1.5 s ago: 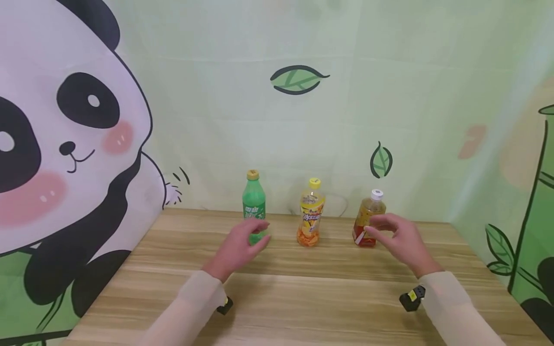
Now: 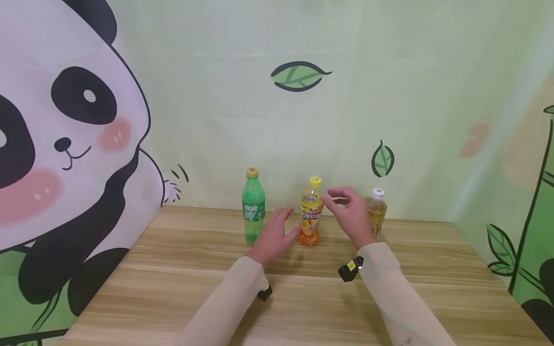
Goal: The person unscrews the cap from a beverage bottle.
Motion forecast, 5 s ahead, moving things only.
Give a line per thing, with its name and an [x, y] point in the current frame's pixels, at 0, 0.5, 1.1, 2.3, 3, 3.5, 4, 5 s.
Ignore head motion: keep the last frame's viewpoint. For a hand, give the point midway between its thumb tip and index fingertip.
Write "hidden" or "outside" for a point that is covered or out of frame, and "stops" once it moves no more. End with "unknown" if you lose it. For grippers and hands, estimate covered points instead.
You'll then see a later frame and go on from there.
iced tea bottle with yellow label: [311, 213] [311, 213] [311, 214] [310, 216] [309, 220] [310, 224] [311, 229] [311, 246]
yellow bottle cap: [316, 181] [316, 181] [316, 181] [315, 183] [315, 185] [315, 188] [318, 193] [317, 207]
left hand: [292, 214] [295, 209] [308, 213] [306, 217] [307, 220] [308, 222] [312, 227] [313, 240]
right hand: [318, 192] [315, 187] [310, 181] [307, 182] [306, 185] [306, 187] [308, 191] [305, 205]

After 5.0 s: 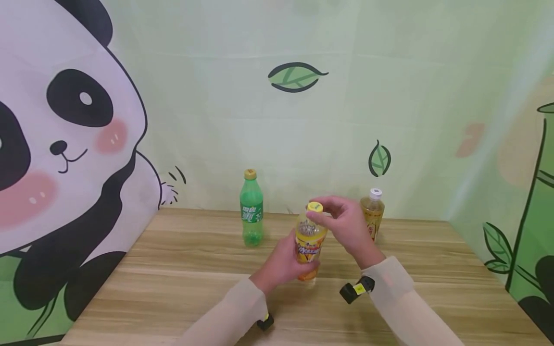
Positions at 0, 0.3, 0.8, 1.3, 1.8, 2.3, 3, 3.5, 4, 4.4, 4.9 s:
iced tea bottle with yellow label: [309, 246] [310, 247] [310, 253] [310, 257] [312, 260] [311, 259] stops
yellow bottle cap: [315, 208] [315, 208] [316, 211] [317, 216] [319, 218] [318, 218] [314, 217] stops
left hand: [312, 241] [312, 243] [315, 249] stops
right hand: [303, 205] [302, 206] [303, 210] [302, 214] [304, 215] [303, 216] [300, 214] stops

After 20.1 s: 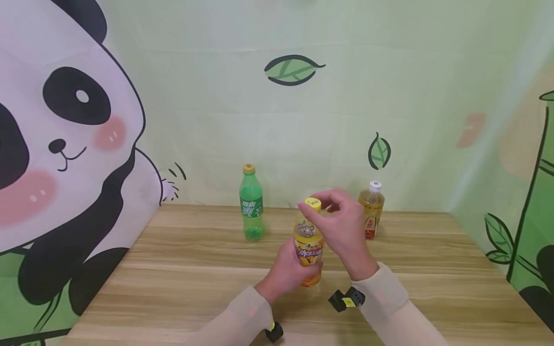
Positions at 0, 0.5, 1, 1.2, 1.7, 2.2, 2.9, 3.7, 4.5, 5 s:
iced tea bottle with yellow label: [309, 247] [309, 247] [308, 248] [308, 248] [308, 246] [308, 245] [303, 229] [308, 218] [306, 215] [306, 213]
yellow bottle cap: [313, 204] [313, 204] [312, 204] [312, 204] [311, 202] [313, 198] [312, 216] [308, 255] [305, 262] [305, 266]
left hand: [314, 243] [314, 244] [314, 243] [314, 243] [313, 243] [313, 242] [307, 221] [310, 217] [306, 212] [304, 209]
right hand: [299, 200] [300, 198] [301, 202] [301, 202] [299, 199] [303, 195] [303, 214] [298, 251] [298, 257] [298, 261]

